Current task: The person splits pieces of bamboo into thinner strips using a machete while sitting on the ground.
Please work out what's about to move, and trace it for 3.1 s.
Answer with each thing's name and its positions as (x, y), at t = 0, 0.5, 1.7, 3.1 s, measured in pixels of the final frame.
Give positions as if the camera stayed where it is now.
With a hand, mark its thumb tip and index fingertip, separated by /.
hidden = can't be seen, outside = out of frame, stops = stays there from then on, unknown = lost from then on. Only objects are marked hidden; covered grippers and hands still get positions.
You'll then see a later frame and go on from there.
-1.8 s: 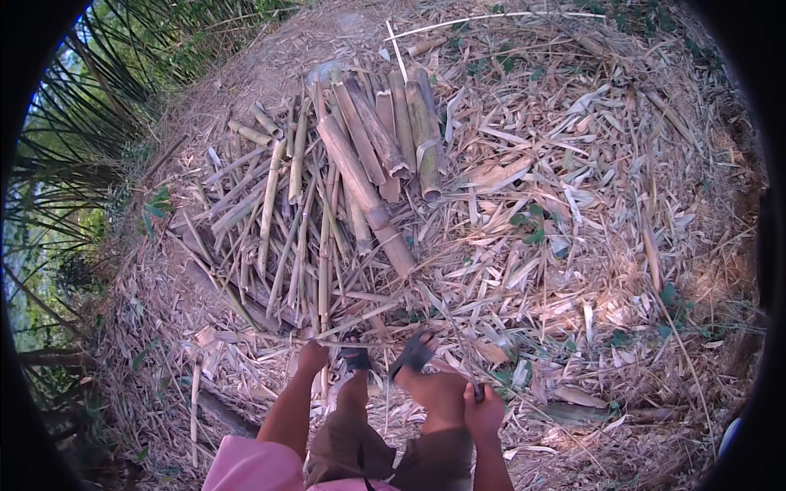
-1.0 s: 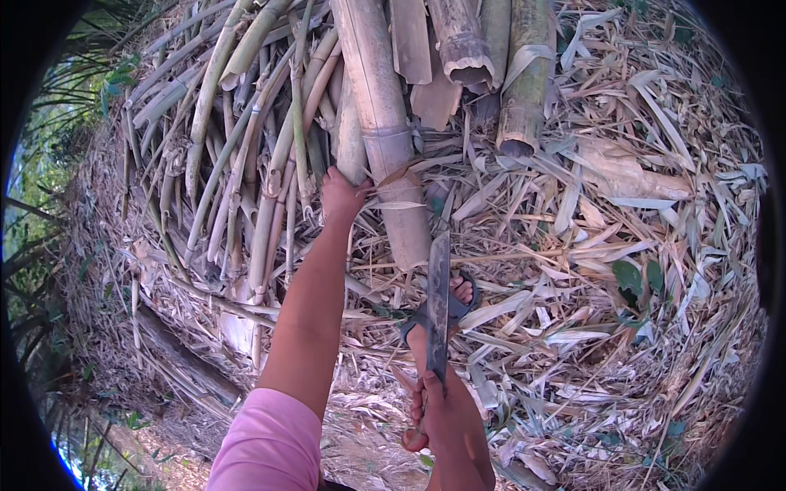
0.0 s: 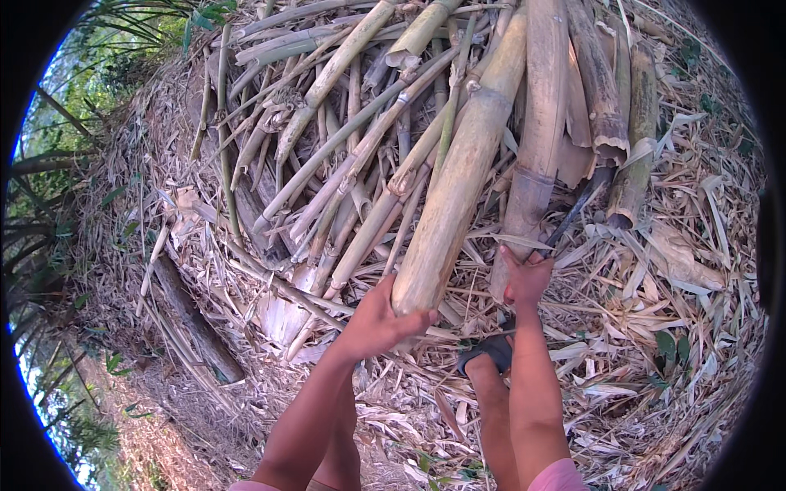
short yellowish bamboo section: (467, 166) (400, 244) hidden outside
short brownish bamboo section: (538, 147) (534, 142) outside outside
left hand: (436, 316)/(422, 283) (350, 472)/(354, 422) (160, 481)/outside outside
right hand: (504, 248)/(538, 254) (505, 250)/(535, 253) (449, 456)/(475, 433) outside

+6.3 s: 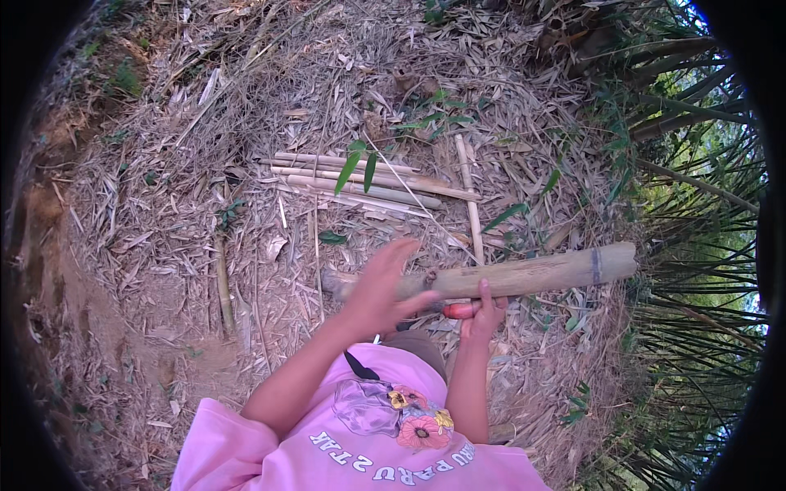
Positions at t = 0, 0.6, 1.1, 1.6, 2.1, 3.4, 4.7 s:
machete: (473, 307) (501, 272) (492, 286) (460, 245) (433, 252) (423, 216) (420, 194)
short yellowish bamboo section: (491, 279) (500, 262) (448, 252) (438, 231) (412, 240) (414, 223) (402, 206)
left hand: (429, 299)/(418, 244) (490, 295)/(494, 240) (445, 273)/(447, 234) (426, 243)/(442, 214) (403, 245)/(418, 222) (401, 229)/(423, 211) (393, 223)/(411, 195)
right hand: (481, 281)/(494, 276) (447, 293)/(473, 285) (462, 308)/(470, 303) (428, 260)/(438, 267) (404, 267)/(408, 274) (406, 235)/(406, 248) (397, 222)/(394, 234)

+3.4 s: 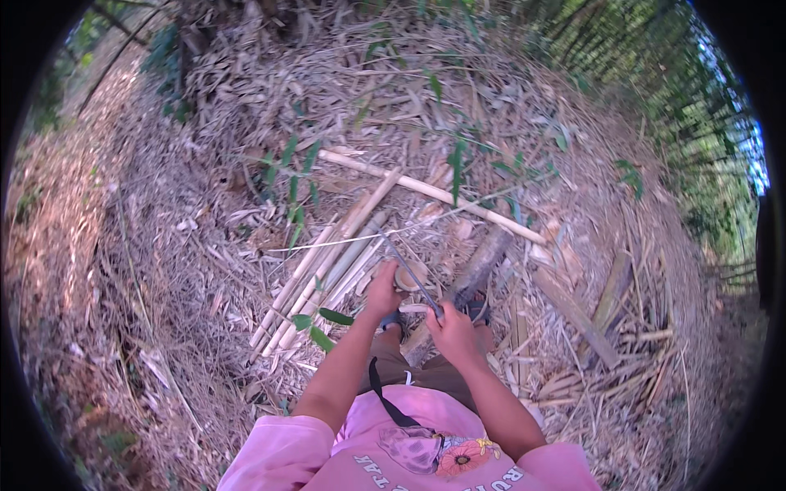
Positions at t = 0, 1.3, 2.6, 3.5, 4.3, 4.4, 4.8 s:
machete: (414, 277) (387, 266) (382, 273) (411, 295) (406, 284) (404, 290) (414, 306)
short yellowish bamboo section: (408, 277) (383, 280) (391, 283) (400, 286) (401, 296) (401, 297) (401, 302)
left hand: (407, 294)/(399, 262) (397, 299)/(374, 264) (390, 300)/(385, 265) (422, 243)/(420, 210) (411, 238)/(409, 210) (413, 234)/(412, 202) (421, 252)/(420, 220)
right hand: (428, 312)/(439, 315) (408, 314)/(418, 320) (405, 311)/(418, 313) (418, 311)/(430, 312) (420, 307)/(432, 305) (417, 308)/(429, 306) (425, 319)/(436, 317)

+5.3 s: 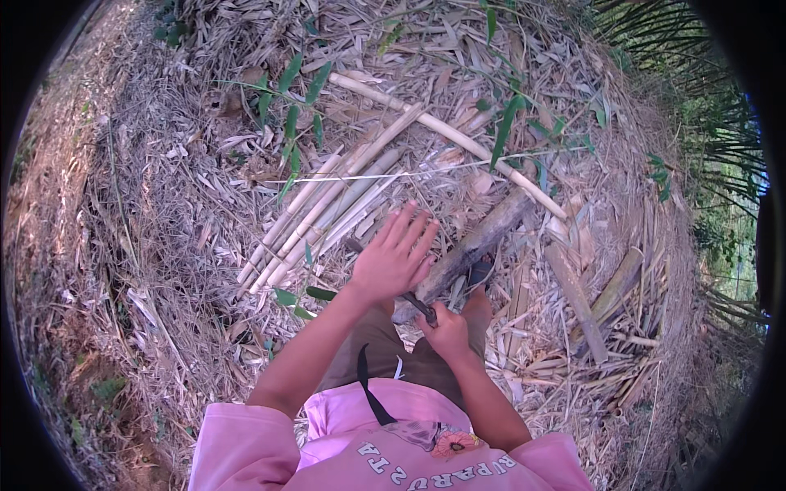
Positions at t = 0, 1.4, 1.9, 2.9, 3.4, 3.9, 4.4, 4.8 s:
machete: (408, 296) (433, 282) (482, 326) (433, 326) (425, 339) (322, 335) (296, 263) (282, 210)
short yellowish bamboo section: hidden (421, 265) (434, 271) (413, 278) (383, 300) (310, 325) (305, 325) (290, 302)
left hand: (429, 260)/(428, 222) (420, 306)/(426, 264) (447, 332)/(468, 301) (429, 286)/(438, 299) (396, 302)/(413, 305) (310, 327)/(328, 320) (294, 298)/(309, 293) (276, 279)/(295, 275)
right hand: (421, 317)/(431, 313) (440, 351)/(452, 358) (476, 375)/(480, 387) (435, 386)/(453, 392) (458, 405)/(480, 387) (359, 358)/(379, 343) (325, 267)/(341, 261) (313, 221)/(321, 216)

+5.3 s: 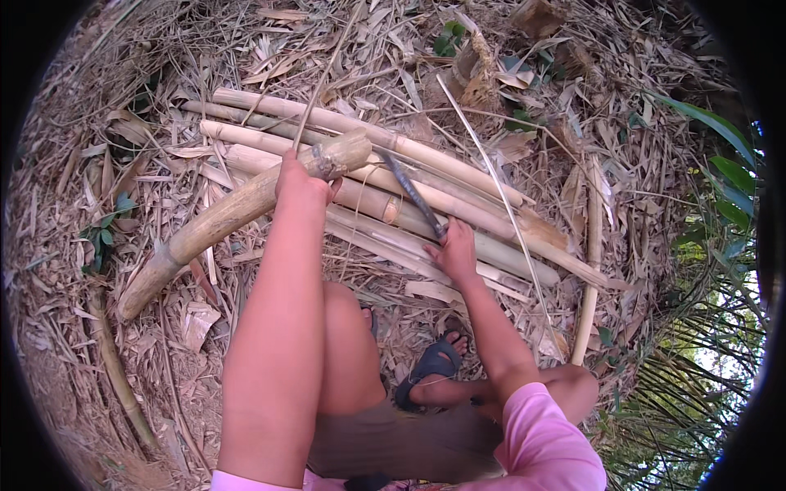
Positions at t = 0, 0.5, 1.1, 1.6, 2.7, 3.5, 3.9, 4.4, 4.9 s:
machete: (413, 196) (447, 194) (595, 330) (599, 313) (550, 262) (644, 318) (687, 350) hidden hidden
short yellowish bamboo section: (233, 211) (227, 206) (209, 230) outside stops
long pale bamboo tube: (399, 214) (416, 222) (518, 278) (503, 199) (317, 141) hidden hidden hidden hidden
left hand: (289, 153)/(307, 155) (295, 134)/(307, 151) (297, 126)/(305, 141) (53, 128)/outside unknown
right hand: (431, 244)/(446, 221) (454, 261)/(469, 241) (569, 342)/(593, 323) (554, 347)/(580, 319) (533, 296)/(536, 296) (600, 323)/(603, 325) (658, 365)/(645, 368) unknown

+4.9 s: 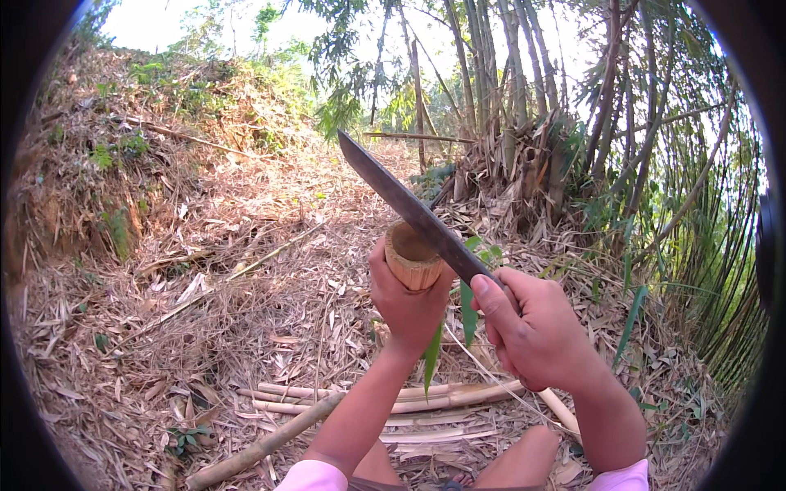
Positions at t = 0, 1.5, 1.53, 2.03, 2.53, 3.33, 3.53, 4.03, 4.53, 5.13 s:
machete: (420, 218) (439, 199) (442, 198) (435, 196) (428, 207) (418, 219) (412, 213) (419, 232) (430, 248) (421, 244)
long pale bamboo tube: (414, 260) (428, 275) stops
left hand: (450, 261)/(399, 235) (525, 50)/outside (540, 68)/(535, 22) (511, 106)/(490, 86) (483, 77)/(486, 59) (437, 110)/(427, 99) (429, 106)/(408, 124) (412, 158)/(392, 152) (426, 160)/(407, 142) (405, 160)/(398, 164)
right hand: (480, 283)/(495, 316) (484, 257)/(500, 289) (487, 257)/(502, 289) (471, 245)/(484, 282) (463, 248)/(483, 284) (462, 254)/(486, 289) (456, 253)/(478, 286) (452, 255)/(478, 279) (460, 257)/(485, 282) (460, 258)/(492, 280)

